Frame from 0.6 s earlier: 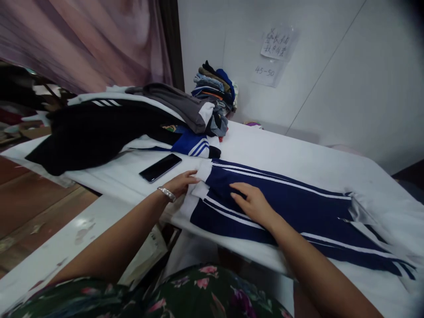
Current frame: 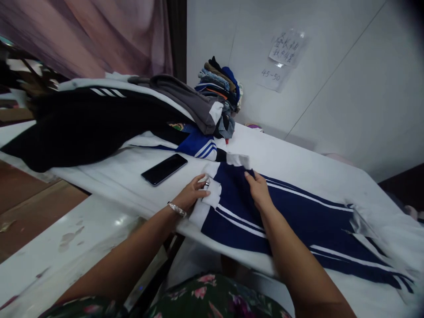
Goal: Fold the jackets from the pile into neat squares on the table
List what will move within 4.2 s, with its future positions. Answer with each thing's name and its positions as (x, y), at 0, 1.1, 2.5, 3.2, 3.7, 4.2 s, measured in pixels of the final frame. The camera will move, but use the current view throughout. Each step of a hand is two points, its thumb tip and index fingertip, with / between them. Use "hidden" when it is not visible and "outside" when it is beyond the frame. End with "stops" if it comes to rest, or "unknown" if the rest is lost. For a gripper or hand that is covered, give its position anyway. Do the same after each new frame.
navy jacket with white stripes: (288, 221) (277, 211) (278, 213) (279, 213) (282, 214) (284, 217)
left hand: (212, 192)/(207, 175) (209, 195)/(206, 177) (216, 171)/(211, 171) (218, 175)/(210, 165) (216, 177)/(209, 171) (208, 178)/(204, 176)
right hand: (244, 173)/(240, 171) (233, 182)/(224, 170) (215, 195)/(217, 176) (224, 222)/(222, 208) (215, 207)/(212, 200) (223, 205)/(222, 188)

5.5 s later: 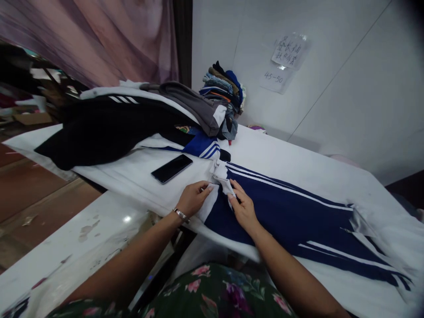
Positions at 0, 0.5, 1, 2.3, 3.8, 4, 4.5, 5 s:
navy jacket with white stripes: (288, 221) (287, 218) (289, 217) (270, 214) (270, 214) (270, 214) (270, 214) (280, 215)
left hand: (213, 187)/(215, 189) (211, 183)/(210, 187) (214, 173)/(208, 169) (233, 184)/(230, 173) (236, 169)/(227, 166) (237, 169)/(228, 167) (216, 164)/(205, 162) (224, 170)/(220, 174)
right hand: (230, 195)/(224, 190) (221, 203)/(217, 197) (211, 215)/(212, 200) (289, 212)/(293, 198) (283, 189)/(286, 181) (281, 187)/(283, 179) (273, 193)/(274, 184) (239, 199)/(240, 184)

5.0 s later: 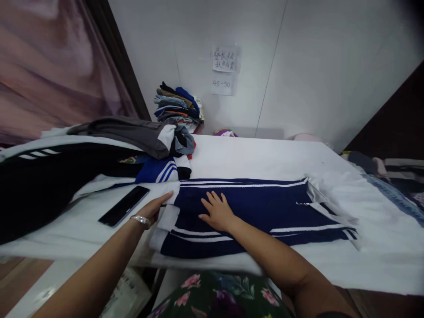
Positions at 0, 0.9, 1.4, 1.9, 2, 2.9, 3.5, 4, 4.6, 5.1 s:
navy jacket with white stripes: (245, 215) (257, 207) (258, 208) (275, 204) (275, 207) (279, 207) (283, 205) (232, 198) stops
left hand: (177, 192)/(178, 196) (242, 180)/(240, 174) (243, 204)/(244, 186) (301, 196)/(293, 178) (307, 198)/(298, 181) (289, 179)/(282, 173) (260, 178)/(250, 171) (213, 174)/(209, 166) (206, 169)/(207, 173) (208, 173)/(206, 174)
right hand: (199, 215)/(201, 199) (256, 179)/(237, 180) (276, 188)/(249, 186) (332, 180)/(298, 179) (337, 183)/(304, 182) (321, 200)/(326, 190) (315, 202)/(317, 195) (266, 194)/(265, 184) (229, 238)/(213, 230) (204, 231)/(195, 229)

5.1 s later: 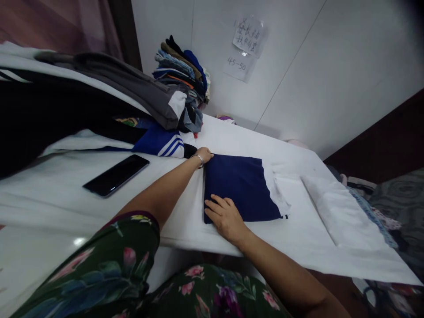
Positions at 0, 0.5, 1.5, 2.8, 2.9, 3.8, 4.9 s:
navy jacket with white stripes: (240, 187) (240, 188) (240, 188) (240, 188) (240, 188) (240, 188) (232, 191)
left hand: (216, 157)/(213, 157) (221, 154)/(217, 147) unknown
right hand: (212, 214)/(203, 211) (231, 191)/(228, 174) (249, 163)/(251, 160) (282, 213)/(274, 198) (284, 213)/(274, 199) (283, 216)/(273, 201) (258, 161)/(262, 163)

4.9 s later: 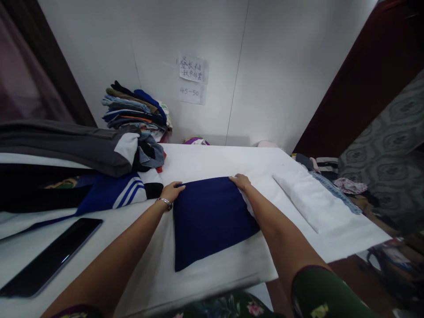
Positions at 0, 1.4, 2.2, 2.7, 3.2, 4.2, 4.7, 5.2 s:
navy jacket with white stripes: (212, 216) (214, 217) (212, 215) (213, 215) (213, 216) (224, 196) (273, 152) (279, 159)
left hand: (184, 186)/(182, 183) (201, 192)/(194, 185) (190, 187)/(181, 182) unknown
right hand: (229, 176)/(234, 176) (226, 195)/(228, 186) (273, 232)/(272, 229) (265, 213)/(258, 216) (257, 213)/(255, 207) (265, 184)/(265, 177) (303, 149)/(303, 147) (287, 165)/(295, 159)

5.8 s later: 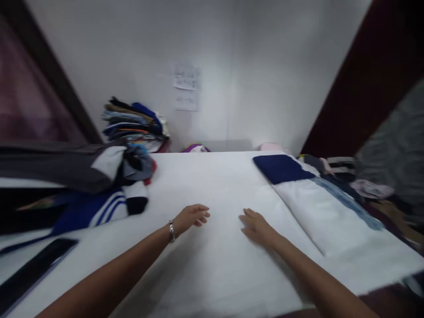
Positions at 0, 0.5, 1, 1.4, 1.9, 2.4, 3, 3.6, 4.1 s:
grey and white jacket: (56, 166) outside outside outside (124, 204) (138, 218) (178, 218) (181, 221) (192, 221)
left hand: (209, 213)/(209, 211) (73, 178)/(71, 170) (88, 183)/(89, 174) (34, 125)/(35, 126) (193, 234)/(201, 231) (185, 240)/(191, 228) (165, 211)/(167, 203) (168, 211)/(170, 202) outside/(198, 313)
right hand: (244, 232)/(239, 218) (231, 258)/(225, 243) (226, 254)/(217, 242) (224, 253)/(216, 241) (224, 245)/(225, 231) (215, 222)/(222, 209) (249, 202)/(247, 199) (251, 222)/(253, 209) (255, 219)/(253, 213)

